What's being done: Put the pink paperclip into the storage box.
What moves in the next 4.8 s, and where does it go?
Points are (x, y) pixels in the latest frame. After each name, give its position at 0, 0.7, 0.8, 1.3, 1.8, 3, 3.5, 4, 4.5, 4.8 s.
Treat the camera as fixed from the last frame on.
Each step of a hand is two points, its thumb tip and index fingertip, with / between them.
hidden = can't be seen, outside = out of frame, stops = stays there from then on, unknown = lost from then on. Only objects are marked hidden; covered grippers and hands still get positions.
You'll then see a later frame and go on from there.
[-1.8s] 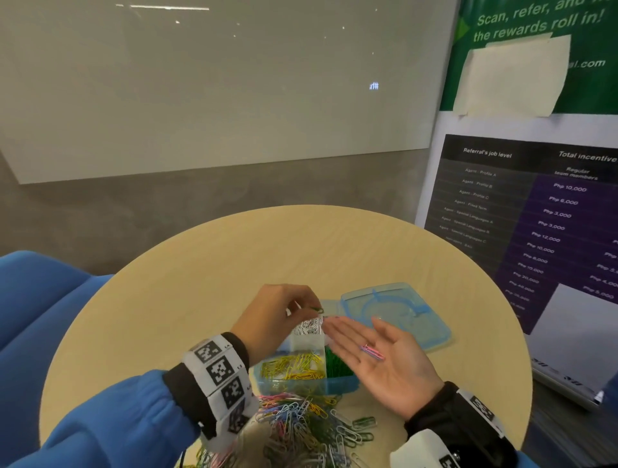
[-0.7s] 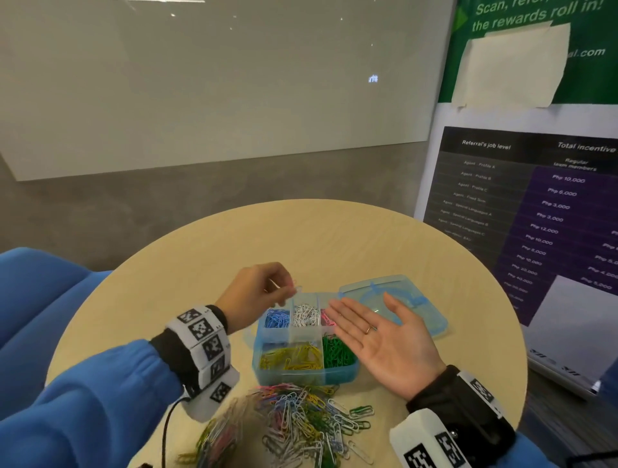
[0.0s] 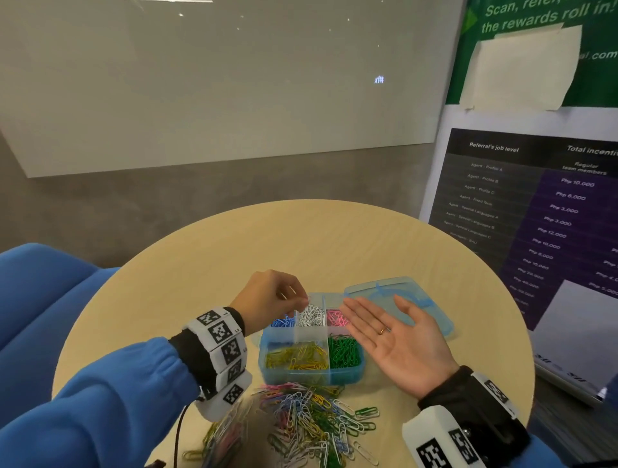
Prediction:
pile of mixed-colour paperclips: (305, 425) (305, 425) (305, 425) (305, 425) (306, 431) (322, 439) stops
handful of white, green, yellow and blue paperclips: hidden hidden hidden hidden (301, 413) (293, 380) (290, 377) (289, 387) stops
left hand: (307, 301)/(306, 304) (249, 388)/(258, 360) (221, 426)/(234, 386) (247, 446)/(259, 412) (279, 425)/(296, 410) (288, 359)/(325, 360) (278, 354)/(316, 346) (272, 353)/(316, 352) (276, 352)/(312, 344) (276, 352)/(318, 349)
right hand: (390, 298)/(356, 300) (376, 290)/(358, 296) (353, 310)/(341, 317) (316, 431)/(314, 379) (303, 423)/(311, 406) (297, 366)/(280, 361) (303, 331)/(293, 332) (274, 374)/(271, 374) (279, 368)/(274, 364) (280, 369)/(278, 370)

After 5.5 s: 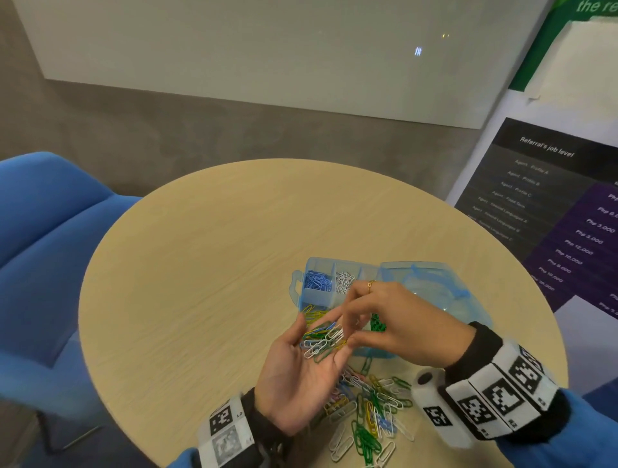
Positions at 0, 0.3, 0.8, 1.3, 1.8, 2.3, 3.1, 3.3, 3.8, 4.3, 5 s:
handful of white, green, yellow and blue paperclips: (323, 340) (330, 342) (324, 344) (317, 340) (319, 340) (319, 343) (332, 352) (328, 355) (326, 355) (326, 355) (322, 350)
left hand: (309, 313)/(357, 317) (315, 311)/(362, 319) (312, 315)/(362, 320) (313, 315)/(354, 309) (305, 310)/(354, 312) (317, 314)/(354, 317) (311, 306)/(367, 327) (315, 303)/(363, 327) (314, 310)/(362, 324) (309, 307)/(360, 329) (312, 314)/(355, 316)
right hand: (343, 341)/(346, 340) (344, 303)/(346, 303) (341, 333)/(350, 331) (352, 279)/(357, 281) (334, 320)/(333, 315) (334, 343)/(337, 339) (351, 322)/(350, 321) (341, 339)/(342, 338) (378, 307)/(382, 310) (361, 307)/(359, 310) (339, 352)/(343, 360)

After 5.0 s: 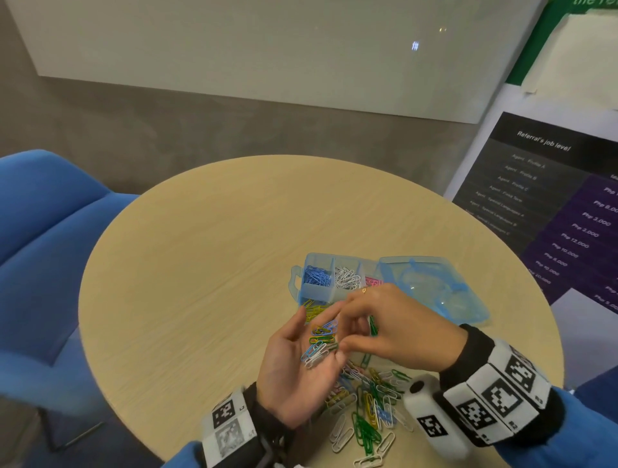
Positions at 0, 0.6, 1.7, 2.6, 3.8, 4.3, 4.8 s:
handful of white, green, yellow and blue paperclips: (322, 344) (324, 347) (324, 348) (306, 335) (294, 302) (299, 319) (291, 305)
left hand: (311, 309)/(354, 310) (300, 304)/(345, 314) (313, 310)/(344, 322) (299, 302)/(332, 300) (271, 264)/(315, 274) (289, 276)/(314, 287) (269, 270)/(313, 271)
right hand: (339, 346)/(343, 353) (337, 345)/(341, 340) (351, 331)/(353, 332) (391, 299)/(391, 302) (337, 278)/(336, 282) (299, 294)/(300, 294) (333, 263)/(337, 264)

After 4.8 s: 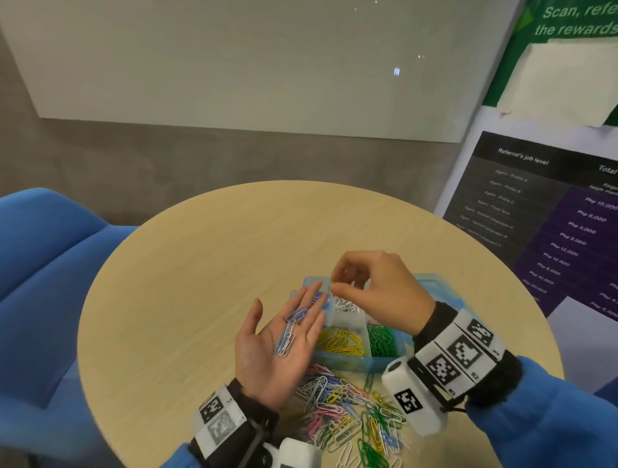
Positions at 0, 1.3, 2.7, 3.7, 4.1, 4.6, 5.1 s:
handful of white, green, yellow and blue paperclips: (291, 331) (289, 350) hidden hidden hidden hidden hidden
handful of mostly white paperclips: hidden hidden hidden hidden hidden (325, 381) (310, 365)
left hand: (268, 296)/(311, 295) (279, 301)/(322, 307) (250, 296)/(305, 295) (340, 316)/(345, 312) (338, 419)/(306, 369) (324, 388)/(312, 376) (317, 371)/(304, 369)
right hand: (330, 287)/(333, 287) (290, 346)/(288, 339) (308, 298)/(306, 298) (406, 363)/(399, 365) (403, 373)/(396, 372) (398, 386)/(390, 382) (374, 376)/(361, 391)

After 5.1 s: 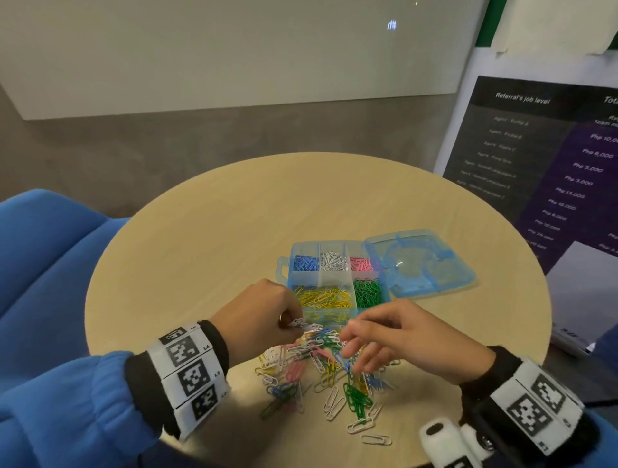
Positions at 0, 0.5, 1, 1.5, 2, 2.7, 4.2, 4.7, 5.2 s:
handful of mostly white paperclips: (295, 322) (339, 321) (341, 324) (347, 330) (436, 266) (412, 284) (406, 279) hidden hidden
left hand: (302, 327)/(290, 327) (339, 333)/(333, 321) (341, 310)/(341, 301) (343, 318)/(341, 314) (380, 258)/(375, 260) (406, 277)/(401, 273) (300, 231)/(294, 233) (287, 282)/(290, 265) (258, 406)/(267, 337)
right hand: (347, 323)/(340, 338) (336, 293)/(309, 306) (342, 287)/(308, 295) (359, 278)/(309, 297) (469, 232)/(411, 236) (434, 246)/(377, 253) (426, 243)/(372, 251) (372, 195)/(349, 221) (369, 345)/(365, 333)

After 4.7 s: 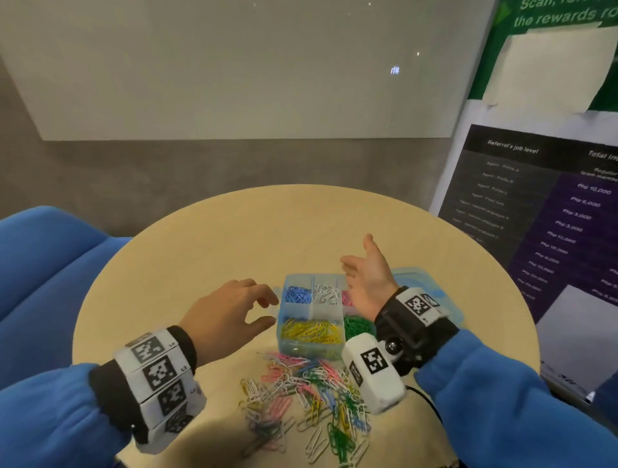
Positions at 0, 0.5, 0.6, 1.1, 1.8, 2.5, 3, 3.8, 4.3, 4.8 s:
pile of mixed-colour paperclips: (307, 398) (307, 398) (307, 398) (313, 404) (348, 413) stops
handful of white, pink, green and yellow paperclips: hidden hidden hidden hidden (323, 375) (314, 365) (317, 351) (313, 350) (308, 349) (308, 346)
white paperclip: hidden hidden hidden hidden hidden hidden (310, 333) (306, 335) (299, 322) (318, 299)
left hand: (277, 316)/(281, 299) (238, 447)/(253, 372) (245, 457)/(266, 356) (276, 419)/(298, 382) (289, 360)/(291, 361) (318, 347)/(353, 341) (316, 329)/(341, 332) (304, 322)/(346, 326) (302, 315)/(340, 323) (293, 319)/(336, 321)
right hand: (364, 235)/(342, 258) (354, 387)/(352, 374) (350, 401)/(343, 361) (314, 426)/(300, 361) (316, 384)/(314, 365) (326, 362)/(309, 344) (336, 330)/(328, 327) (335, 274)/(331, 265) (301, 320)/(302, 318) (315, 294)/(316, 294)

